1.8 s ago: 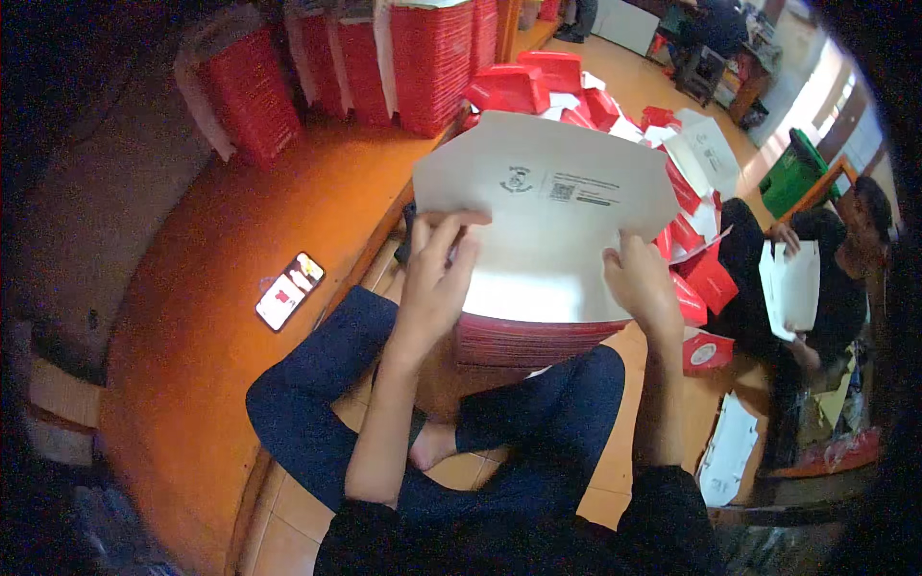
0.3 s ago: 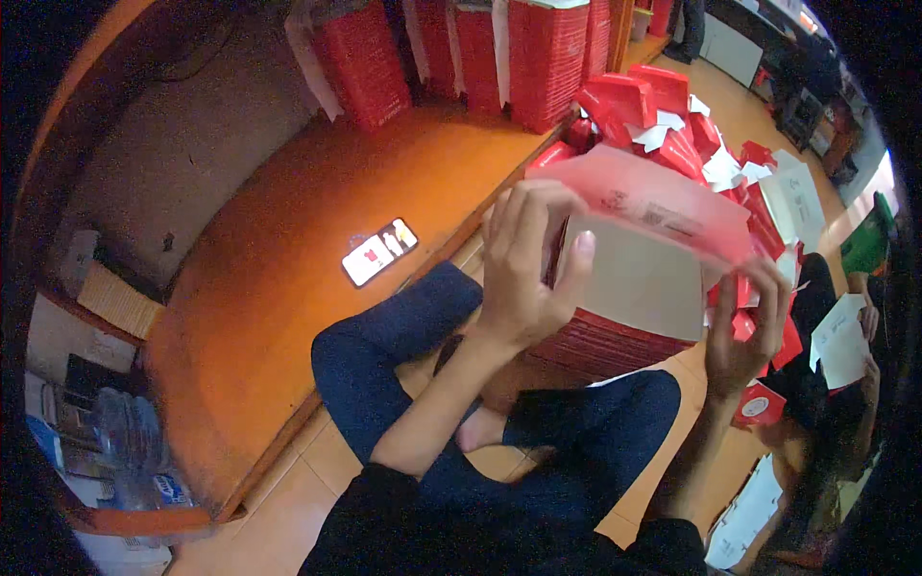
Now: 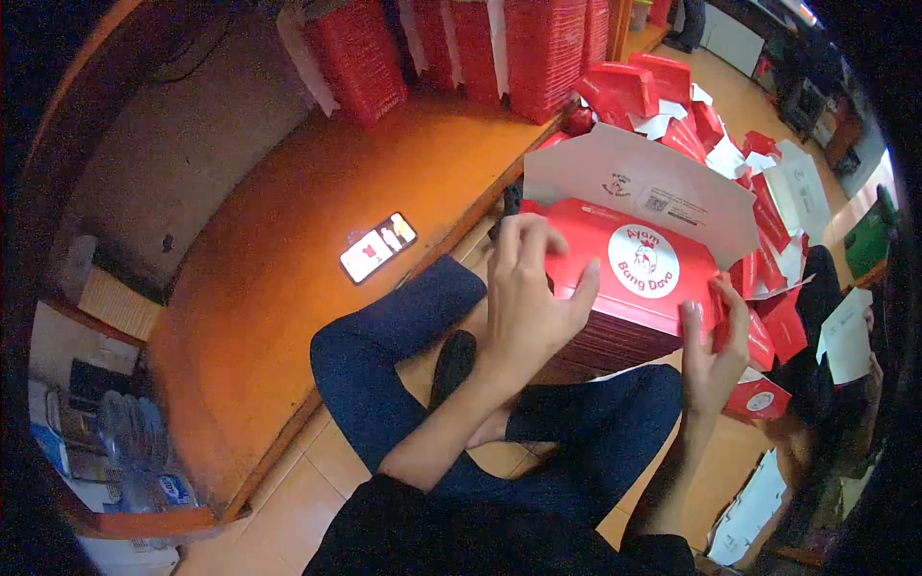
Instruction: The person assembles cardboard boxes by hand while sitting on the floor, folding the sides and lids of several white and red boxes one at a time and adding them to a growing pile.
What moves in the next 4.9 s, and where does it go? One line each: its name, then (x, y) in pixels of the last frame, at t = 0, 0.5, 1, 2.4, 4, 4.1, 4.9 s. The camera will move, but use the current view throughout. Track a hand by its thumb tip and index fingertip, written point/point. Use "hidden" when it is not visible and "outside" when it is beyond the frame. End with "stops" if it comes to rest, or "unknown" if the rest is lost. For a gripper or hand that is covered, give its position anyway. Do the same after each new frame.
left hand: (588, 262)/(564, 245) (566, 254)/(569, 244) (544, 194)/(570, 195) (537, 174)/(567, 167) (574, 286)/(592, 244) (574, 290)/(589, 243) (584, 288)/(586, 258)
right hand: (701, 301)/(714, 291) (710, 303)/(701, 325) (741, 275)/(725, 262) (715, 291)/(735, 255) (687, 342)/(704, 285) (682, 349)/(703, 285) (668, 331)/(689, 284)

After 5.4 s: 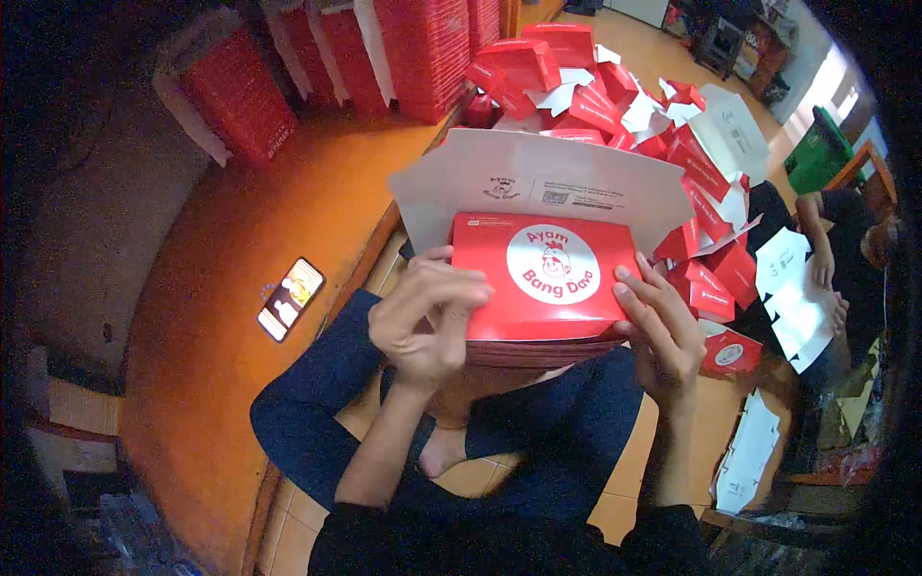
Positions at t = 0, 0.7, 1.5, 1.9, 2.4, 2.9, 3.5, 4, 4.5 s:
stack of nested red boxes: (542, 274) (553, 287) (557, 293) (570, 283) (567, 265) (533, 267) (556, 286) (569, 269) (159, 259)
left hand: (486, 298)/(479, 294) (509, 323)/(508, 275) (490, 351)/(496, 315) (507, 345)/(515, 314) (514, 295)/(525, 241) (492, 351)/(440, 239) (471, 362)/(476, 321) (505, 393)/(495, 340) (316, 316)/(297, 294)
right hand: (612, 323)/(620, 285) (618, 315)/(629, 281) (604, 361)/(617, 312) (553, 359)/(557, 328) (611, 298)/(598, 247) (658, 323)/(645, 257) (570, 371)/(594, 330) (601, 346)/(615, 316) (461, 299)/(463, 212)

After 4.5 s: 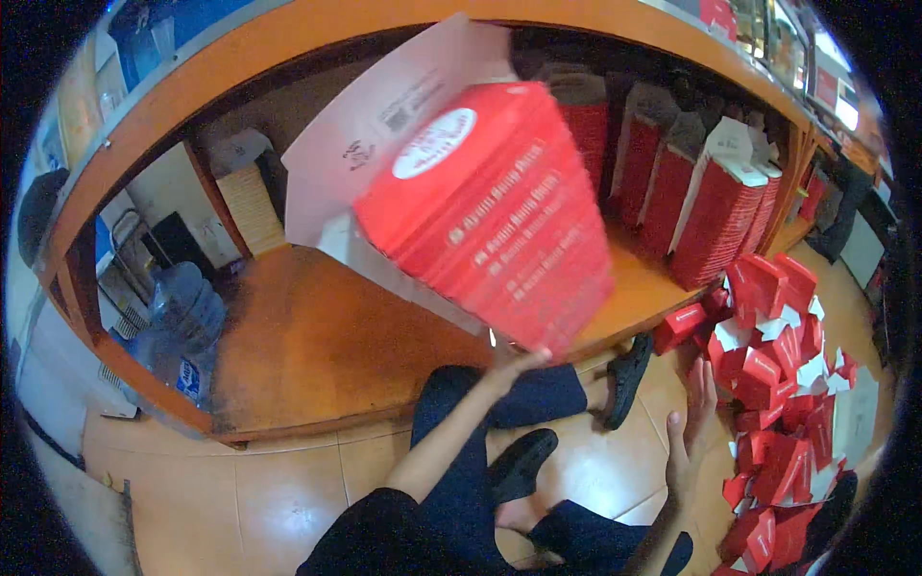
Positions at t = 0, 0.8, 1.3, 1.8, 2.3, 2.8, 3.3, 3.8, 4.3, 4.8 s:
stack of nested red boxes: (483, 216) (317, 256) (316, 256) (350, 254) stops
red and white cardboard box: hidden (721, 330) (718, 340) (704, 399) (707, 449) (709, 461) (695, 495) (722, 527) (703, 499) (666, 465)
red and white cardboard box: (677, 327) (677, 327) (677, 327) (677, 327) (677, 327) (687, 334) (721, 334) (702, 379) (640, 462) (621, 432)
left hand: (549, 356)/(538, 330) (382, 334)/(343, 327) (367, 350)/(351, 346) (604, 395)/(610, 386) (674, 323)/(657, 323) (688, 352)/(678, 343) (708, 364)/(703, 352) (652, 430)/(646, 412) (602, 457)/(601, 445) (599, 458)/(605, 430)
right hand: (674, 413)/(707, 366) (642, 424)/(650, 399) (715, 361)/(723, 343) (693, 431)/(691, 434) (672, 490)/(677, 481) (674, 497)/(681, 495) (670, 524)/(678, 517) (720, 546)/(746, 525) (687, 503)/(719, 486) (627, 467)/(644, 459)

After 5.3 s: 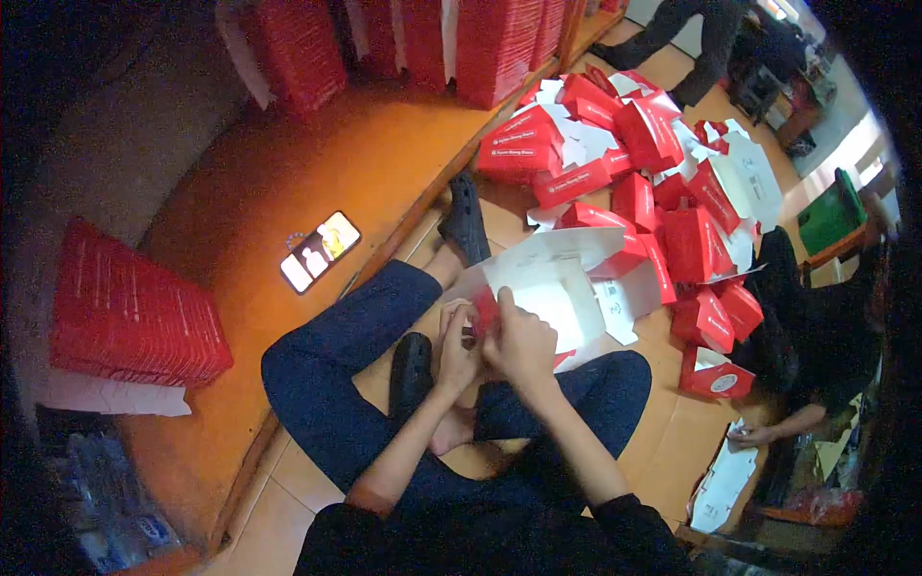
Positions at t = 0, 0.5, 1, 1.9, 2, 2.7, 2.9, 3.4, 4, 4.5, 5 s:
red and white cardboard box: (550, 302) (552, 307) (547, 304) (531, 295) (538, 300) (537, 307) (535, 308) (540, 307) (520, 323) (404, 314) (491, 313)
red and white cardboard box: (473, 300) (482, 309) (528, 311) (532, 305) (539, 310) (537, 314) (534, 315) (538, 314) (522, 331) (407, 324) (495, 321)
red and white cardboard box: (559, 364) (559, 364) (559, 364) (559, 364) (559, 364) (559, 364) (559, 364) (559, 364) (559, 364) (566, 303) (600, 298)
left hand: (488, 332)/(476, 308) (502, 349)/(487, 308) (512, 367)/(481, 307) (485, 256)/(484, 270) (492, 259)/(484, 270) (501, 287)/(487, 272) (497, 290)/(487, 273) (494, 286)/(486, 278) (463, 303)/(460, 294) (333, 310)/(341, 302) (429, 305)/(430, 302)
right hand: (493, 328)/(507, 302) (500, 325)/(512, 305) (490, 323)/(503, 309) (578, 288)/(582, 290) (579, 288)/(580, 287) (595, 286)/(578, 284) (593, 292)/(583, 285) (593, 291)/(576, 285) (581, 297)/(558, 306) (486, 319)/(487, 304) (549, 306)/(545, 297)

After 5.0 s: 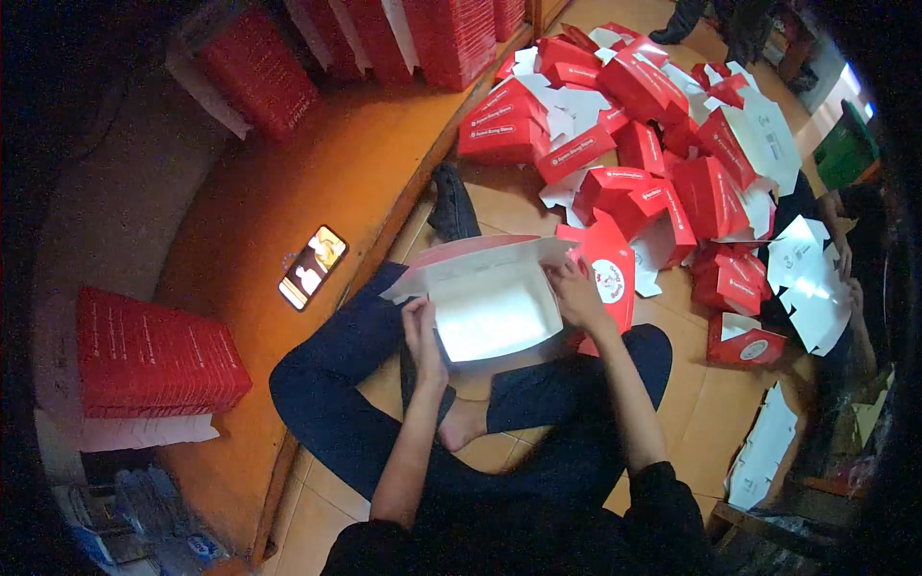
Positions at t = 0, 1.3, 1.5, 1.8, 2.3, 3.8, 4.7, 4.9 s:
red and white cardboard box: (490, 305) (508, 323) (499, 323) (492, 328) (496, 328) (500, 311) stops
red and white cardboard box: (493, 314) (508, 330) (500, 330) (494, 336) (497, 337) (500, 317) stops
left hand: (424, 307)/(426, 302) (470, 332)/(458, 322) (464, 334)/(451, 323) (453, 329)/(446, 320) (444, 318)/(440, 314) (449, 307)/(443, 302) (456, 301)/(455, 304) (461, 301)/(458, 308)
right hand: (554, 287)/(549, 278) (553, 296)/(558, 282) (543, 291)/(548, 285) (530, 301)/(535, 297) (533, 303)/(539, 304) (567, 270)/(552, 260) (547, 278)/(553, 279) (551, 282)/(553, 285)

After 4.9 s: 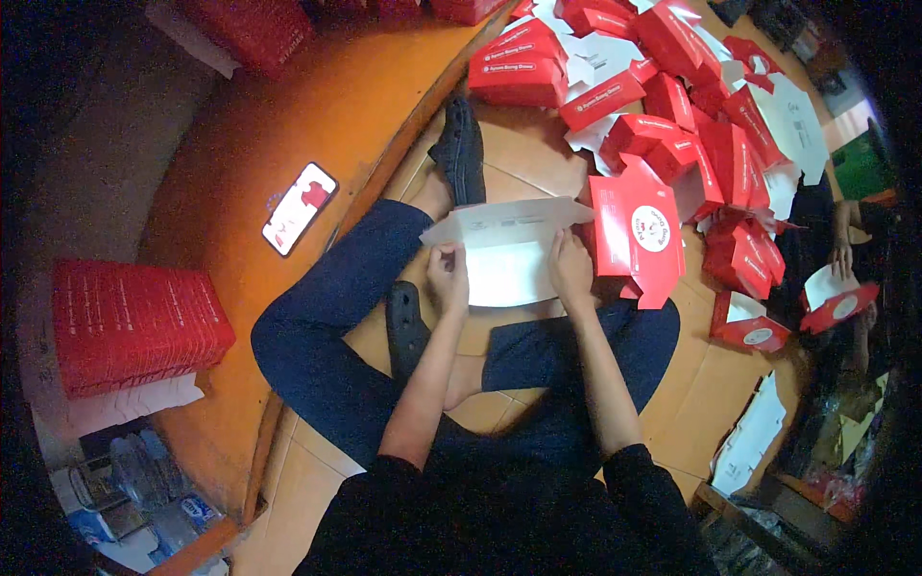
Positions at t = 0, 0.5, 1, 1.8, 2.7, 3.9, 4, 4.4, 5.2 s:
red and white cardboard box: (507, 262) (508, 263) (509, 264) (508, 265) (516, 251) (559, 253) (556, 253) (557, 254) (550, 257)
red and white cardboard box: (507, 271) (508, 272) (509, 273) (509, 274) (520, 260) (564, 262) (562, 261) (563, 263) (556, 266)
red and white cardboard box: (637, 232) (637, 232) (637, 232) (637, 229) (611, 265) (516, 251) (511, 247) (517, 245) (510, 250)
left hand: (460, 246)/(457, 254) (461, 247)/(456, 256) (461, 246)/(456, 258) (459, 284)/(456, 255) (484, 286)/(472, 259) (503, 289)/(478, 257) (502, 288)/(476, 258) (498, 284)/(475, 261) (513, 296)/(474, 256)
right hand: (560, 232)/(561, 236) (560, 234)/(562, 237) (559, 234)/(561, 236) (600, 270)/(618, 257) (600, 264)/(605, 237) (490, 274)/(494, 259) (489, 274)/(492, 256) (491, 271)/(492, 256) (475, 260)/(484, 263)

